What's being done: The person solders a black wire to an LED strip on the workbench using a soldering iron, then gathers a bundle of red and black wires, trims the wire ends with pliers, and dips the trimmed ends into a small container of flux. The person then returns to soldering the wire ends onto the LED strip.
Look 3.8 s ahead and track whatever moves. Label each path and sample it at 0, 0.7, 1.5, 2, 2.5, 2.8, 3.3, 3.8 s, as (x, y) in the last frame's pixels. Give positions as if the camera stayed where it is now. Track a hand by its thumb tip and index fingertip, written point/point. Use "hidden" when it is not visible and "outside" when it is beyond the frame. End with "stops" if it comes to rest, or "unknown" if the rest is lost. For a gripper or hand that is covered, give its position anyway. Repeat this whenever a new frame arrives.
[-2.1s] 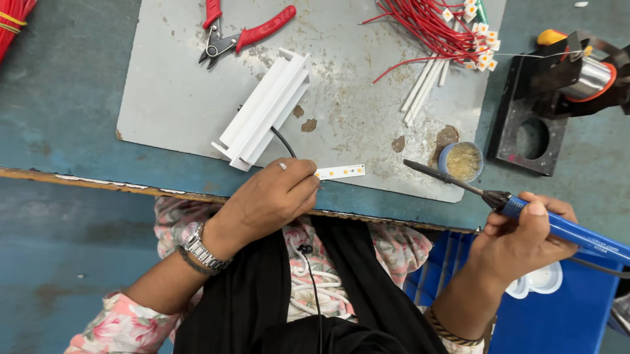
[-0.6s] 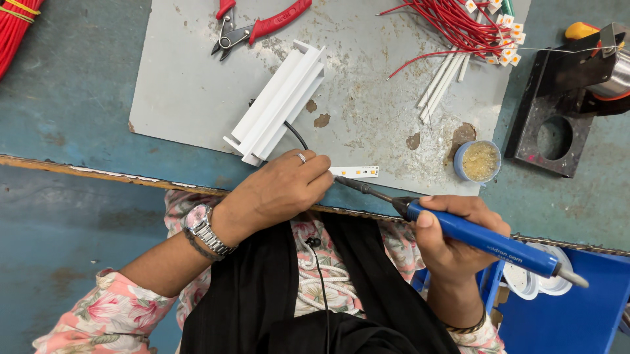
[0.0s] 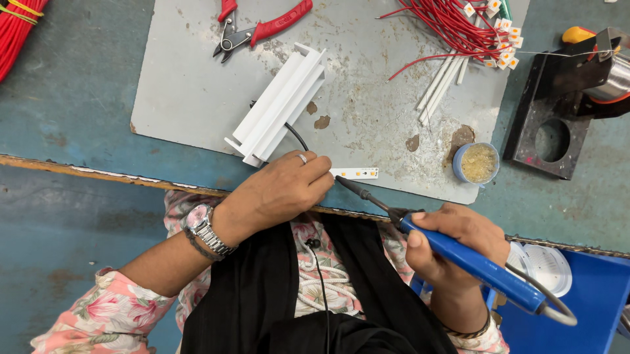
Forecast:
blue soldering iron: (443, 246) (449, 248) (410, 177) (380, 122) (445, 149) (404, 151) (390, 157) (385, 155)
white LED strip: (337, 173) (336, 174) (338, 166) (344, 180) (349, 163) (343, 161) (339, 166) (341, 167)
left hand: (318, 187)/(315, 185) (319, 185)/(316, 184) (331, 178)/(326, 172) (333, 175)/(331, 166) (343, 167)/(338, 161) (341, 161)/(336, 159) (333, 169)/(335, 161) (336, 172)/(333, 168)
right hand: (412, 224)/(425, 213) (414, 228)/(431, 219) (373, 186)/(396, 185) (346, 146)/(369, 129) (397, 163)/(436, 149) (370, 164)/(395, 154) (361, 172)/(381, 161) (357, 173)/(377, 159)

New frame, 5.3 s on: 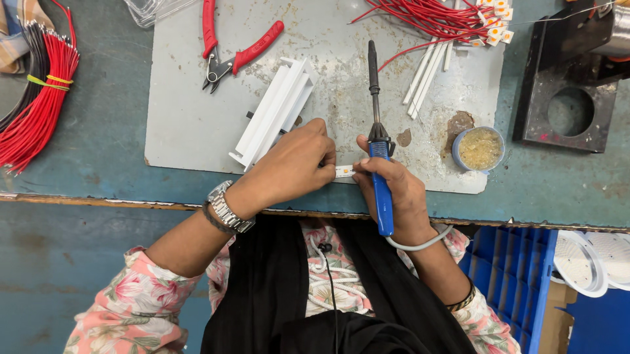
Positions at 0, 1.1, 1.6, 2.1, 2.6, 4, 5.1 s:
blue soldering iron: (379, 154) (450, 179) (460, 197) (423, 175) (430, 175) (521, 116) (468, 165)
left hand: (329, 166)/(323, 168) (328, 168)/(319, 169) (321, 165)/(313, 163) (322, 163)/(314, 161) (322, 163)/(312, 161) (319, 164)/(310, 164) (323, 164)/(314, 161)
right hand: (355, 176)/(367, 160) (436, 192)/(455, 158) (414, 187)/(415, 175) (385, 171)/(385, 164) (392, 172)/(394, 160) (493, 109)/(488, 106) (431, 162)/(428, 155)

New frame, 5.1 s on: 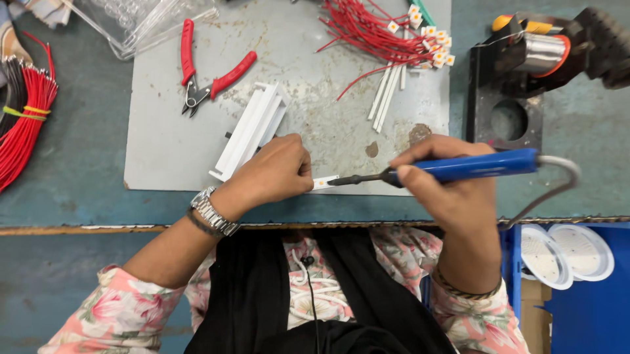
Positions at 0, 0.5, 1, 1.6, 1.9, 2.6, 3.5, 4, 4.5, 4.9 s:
blue soldering iron: (438, 171) (396, 170) (397, 172) (397, 172) (391, 172) (504, 172) hidden hidden (627, 106) (627, 106)
white plastic light housing with black cable: (251, 132) (251, 132) (251, 132) (251, 132) (251, 132) (251, 132) (257, 129) (263, 131) (422, 223) outside
white LED strip: (314, 184) (309, 186) (309, 188) (308, 187) (308, 188) (307, 187) (303, 189) (304, 195) (350, 265) (475, 323)
left hand: (305, 181)/(296, 179) (300, 182)/(291, 178) (300, 182)/(292, 178) (300, 181)/(291, 179) (300, 182)/(291, 178) (299, 182)/(289, 180) (274, 162)/(245, 113) (261, 159)/(252, 126) (339, 206)/(382, 190) (420, 239)/(523, 153)
right hand: (405, 171)/(401, 165) (359, 170)/(358, 166) (361, 172)/(360, 166) (360, 173)/(360, 167) (355, 173)/(357, 167) (488, 169)/(483, 160) unknown

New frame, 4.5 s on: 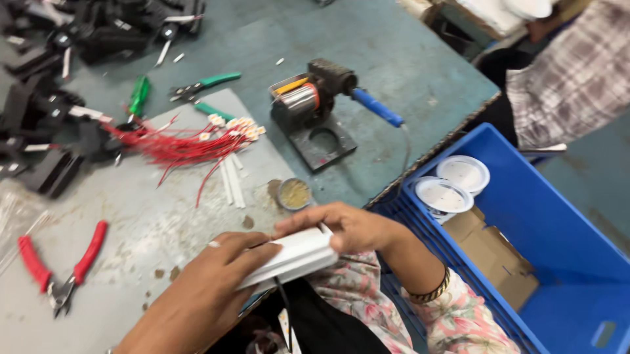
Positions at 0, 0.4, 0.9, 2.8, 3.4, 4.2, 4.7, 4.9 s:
white plastic light housing with black cable: (290, 258) (441, 177) (471, 51) hidden hidden hidden hidden hidden
white LED strip: (288, 329) (425, 287) (426, 50) hidden hidden hidden hidden hidden
bunch of red wires with LED chips: (182, 146) (182, 146) (182, 146) (182, 146) (192, 137) (209, 92) (180, 223) (160, 318)
left hand: (254, 286)/(276, 248) (303, 268)/(309, 169) (247, 337)/(244, 300) outside (247, 309)/(255, 307) (248, 304)/(256, 302) (212, 240)/(267, 217) (154, 240)/(228, 194)
right hand: (334, 241)/(283, 220) (505, 200)/(455, 165) (489, 28)/(468, 29) (334, 115)/(330, 86) (239, 149)/(179, 110) (208, 80)/(201, 87) unknown

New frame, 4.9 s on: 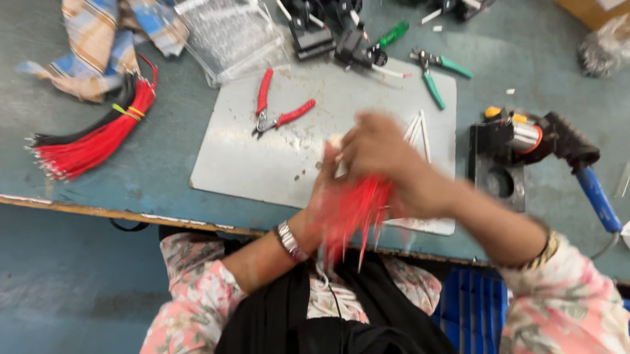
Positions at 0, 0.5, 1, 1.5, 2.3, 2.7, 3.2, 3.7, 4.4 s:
bunch of red wires with LED chips: (354, 202) (329, 174) (336, 181) (325, 161) (350, 166) (360, 164) (360, 167) (364, 176) (369, 183)
left hand: (324, 144)/(395, 158) (234, 148)/(275, 133) (290, 158)/(289, 148) (313, 130)/(307, 120) (340, 112)/(331, 106) (340, 108)/(333, 102) (326, 94)/(325, 78) (287, 110)/(316, 94) (279, 128)/(305, 112)
right hand: (371, 202)/(360, 170) (359, 196)/(347, 191) (367, 185)/(337, 173) (340, 169)/(339, 161) (368, 154)/(361, 123) (337, 143)/(329, 116) (328, 141)/(320, 115) (334, 162)/(327, 120) (315, 186)/(317, 146)

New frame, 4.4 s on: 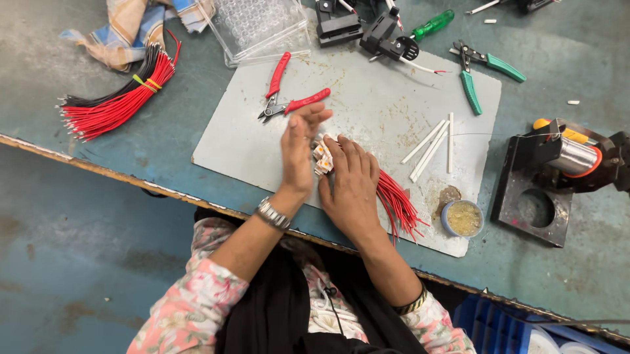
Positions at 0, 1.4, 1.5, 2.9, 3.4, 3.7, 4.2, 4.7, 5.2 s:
bunch of red wires with LED chips: (374, 184) (370, 170) stops
banded bundle of red and black wires: (120, 100) (237, 217) (239, 221) (267, 232) (271, 228) (271, 229) (280, 230) (286, 229) (286, 228)
left hand: (288, 115)/(321, 101) (229, 212)/(256, 194) (244, 220)/(262, 197) (251, 191)/(285, 218) (271, 189)/(304, 203) (265, 190)/(307, 217) (274, 192)/(303, 207) (281, 191)/(304, 184) (284, 192)/(300, 182)
right hand: (324, 180)/(329, 138) (293, 193)/(287, 173) (295, 194)/(290, 173) (286, 193)/(291, 177) (286, 194)/(293, 175) (290, 198)/(296, 183) (293, 198)/(302, 182) (296, 195)/(307, 184) (295, 193)/(303, 173)

